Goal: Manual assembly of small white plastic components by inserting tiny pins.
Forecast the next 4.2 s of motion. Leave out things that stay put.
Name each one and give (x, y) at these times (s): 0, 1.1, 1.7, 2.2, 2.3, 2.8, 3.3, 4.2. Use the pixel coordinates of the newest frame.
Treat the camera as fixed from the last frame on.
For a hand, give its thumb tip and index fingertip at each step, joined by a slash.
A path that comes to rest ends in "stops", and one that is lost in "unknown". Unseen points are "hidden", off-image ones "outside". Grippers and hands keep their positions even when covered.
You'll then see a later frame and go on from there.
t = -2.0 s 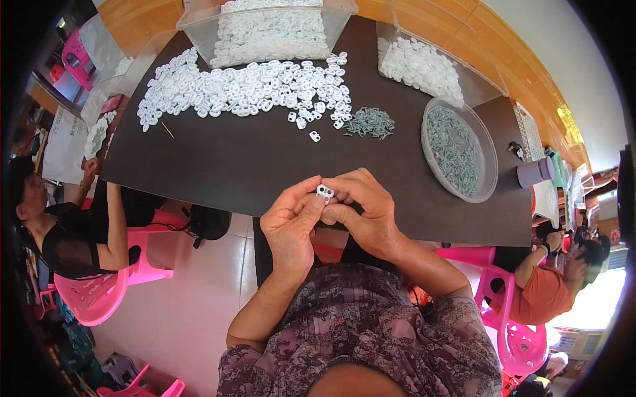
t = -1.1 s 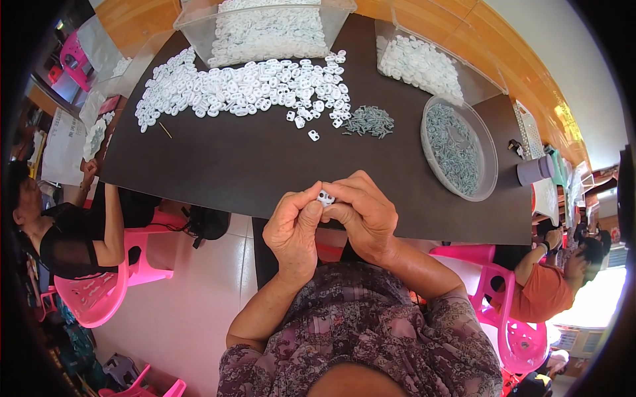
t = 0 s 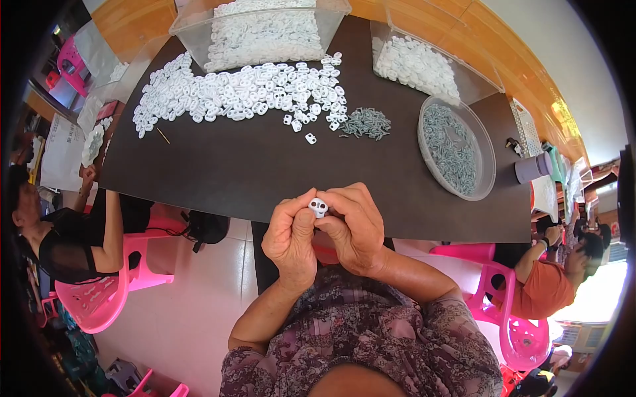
white plastic cord-lock assembly: (318, 206) (318, 220) (407, 84) hidden hidden hidden hidden hidden
small white plastic insert: (311, 139) (311, 139) (311, 139) (312, 142) (315, 140) (331, 171) (317, 178) (302, 176)
left hand: (308, 210)/(311, 195) (311, 224)/(311, 210) (292, 146)/(298, 134) (306, 142)/(305, 140) (307, 143)/(302, 141) (322, 174)/(321, 170) (320, 181)/(314, 167) (307, 177)/(305, 174)
right hand: (319, 216)/(325, 193) (313, 227)/(321, 208) (413, 89)/(416, 79) (432, 31)/(431, 30) (431, 33)/(430, 31) (340, 171)/(340, 165) (329, 175)/(329, 174) (350, 98)/(346, 94)

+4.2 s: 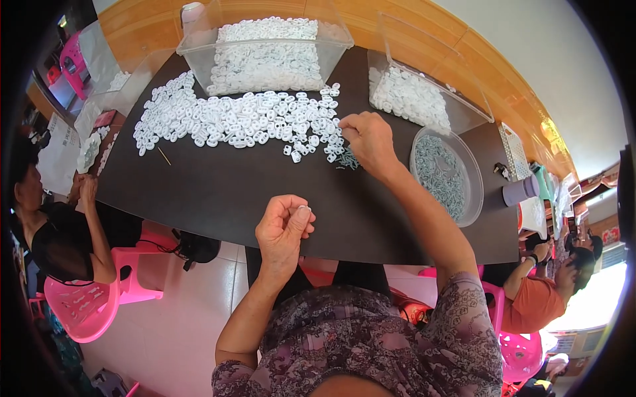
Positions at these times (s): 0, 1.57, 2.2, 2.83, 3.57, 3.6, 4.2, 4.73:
small white plastic insert: (303, 207) hidden hidden hidden (313, 210) (312, 211) (309, 218) (310, 221)
tiny grey metal spring pin: hidden (335, 174) (333, 182) (323, 184) (324, 207) (323, 207) (317, 216) (319, 218)
left hand: (306, 207)/(304, 204) (317, 197)/(317, 183) (328, 185)/(327, 188) (319, 184)/(318, 190) (312, 205)/(314, 200) (311, 207)/(313, 200) (311, 219)/(312, 208) (313, 222)/(313, 212)
right hand: (347, 130)/(343, 126) (339, 173)/(343, 171) (340, 183)/(340, 168) (356, 164)/(354, 155) (332, 209)/(331, 205) (331, 210)/(331, 206) (327, 220)/(325, 215) (327, 221)/(324, 218)

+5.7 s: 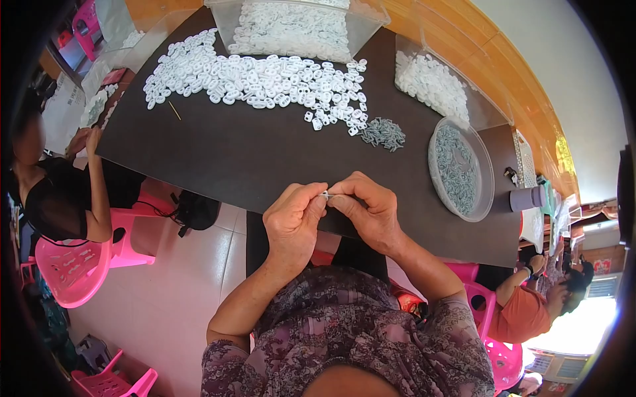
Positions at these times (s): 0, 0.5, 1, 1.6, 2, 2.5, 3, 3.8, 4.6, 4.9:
small white plastic insert: (325, 196) (324, 196) (322, 194) (317, 181) (317, 182) (319, 182) (313, 179) hidden (353, 205) (391, 208)
tiny grey metal spring pin: (330, 196) (328, 195) (327, 188) (325, 180) (326, 181) (326, 181) (320, 178) hidden (360, 204) (397, 206)
white oval plastic shell: hidden hidden hidden hidden hidden hidden (340, 151) (329, 186) (372, 187) (402, 199)
left hand: (323, 197)/(325, 186) (324, 198)/(326, 187) (323, 196)/(324, 185) (316, 183)/(317, 173) (317, 184)/(320, 174) (318, 185)/(321, 174) (313, 181)/(313, 169) unknown
right hand: (335, 198)/(332, 194) (334, 197)/(332, 197) (334, 193)/(334, 194) (361, 130)/(359, 125) (348, 105)/(342, 100) (344, 106)/(339, 100) (344, 148)/(339, 142) (336, 188)/(329, 176) (380, 189)/(374, 178) (408, 202)/(404, 190)

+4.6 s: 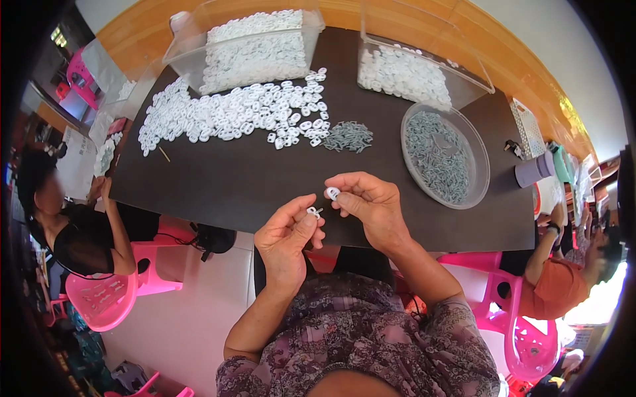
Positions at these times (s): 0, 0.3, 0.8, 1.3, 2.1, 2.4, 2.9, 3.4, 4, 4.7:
small white plastic insert: (313, 212) (352, 210) (380, 205) (368, 206) (345, 211) (345, 209) (343, 206) (345, 210) (338, 211) (327, 214)
tiny grey metal spring pin: (320, 210) (359, 207) (387, 201) (374, 202) (350, 209) hidden hidden hidden hidden hidden
white oval plastic shell: (332, 193) (366, 199) (394, 195) (379, 198) (357, 204) (351, 204) (347, 201) (346, 204) (338, 207) (327, 210)
left hand: (313, 215)/(314, 200) (353, 212)/(351, 197) (382, 209)/(379, 195) (370, 210)/(367, 197) (348, 217)/(346, 200) (349, 215)/(344, 192) (342, 208)/(341, 189) (336, 207)/(339, 190) (329, 213)/(332, 200) (318, 215)/(320, 201)
right hand: (340, 193)/(332, 183) (373, 201)/(368, 189) (400, 198)/(395, 188) (388, 196)/(381, 190) (364, 209)/(361, 196) (359, 209)/(355, 198) (355, 210)/(352, 195) (347, 217)/(351, 194) (335, 220)/(342, 197) (323, 223)/(331, 200)

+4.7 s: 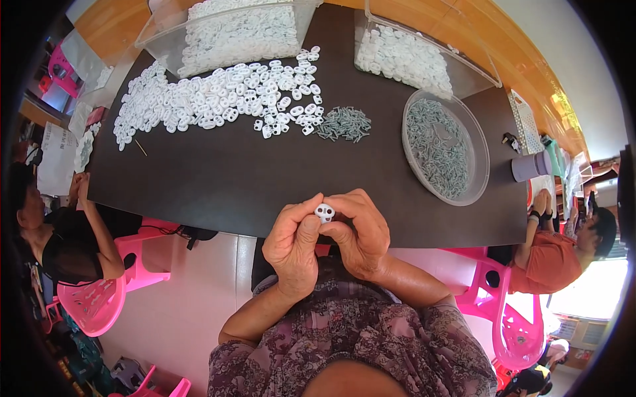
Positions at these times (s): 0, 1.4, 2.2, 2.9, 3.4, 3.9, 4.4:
small white plastic insert: (324, 216) (338, 189) hidden hidden hidden hidden hidden
white oval plastic shell: (324, 211) (339, 187) hidden hidden hidden hidden hidden
left hand: (315, 218)/(316, 201) (303, 200)/(303, 182) (295, 146)/(297, 143) (292, 147)/(287, 146) (276, 161)/(280, 160) (274, 164)/(278, 157) (276, 170)/(280, 166)
right hand: (320, 225)/(329, 201) (351, 186)/(350, 180) (393, 91)/(393, 84) (336, 140)/(327, 137) (329, 132)/(325, 131) (315, 131)/(316, 130) (315, 165)/(317, 160)

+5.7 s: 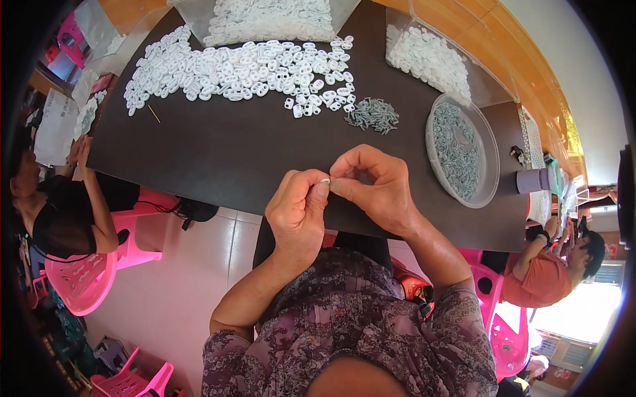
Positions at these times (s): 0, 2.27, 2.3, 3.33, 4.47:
small white plastic insert: (325, 181) (311, 156) (311, 156) (316, 177) (315, 179)
tiny grey metal spring pin: (331, 181) (320, 156) (320, 156) (325, 175) (323, 176)
left hand: (328, 181)/(326, 180) (305, 156)/(310, 150) (306, 159)/(310, 152) (316, 179)/(317, 166) (317, 183)/(315, 172)
right hand: (334, 184)/(337, 174) (334, 169)/(336, 164) (334, 170)/(335, 165) (341, 171)/(341, 162) (339, 172)/(338, 161)

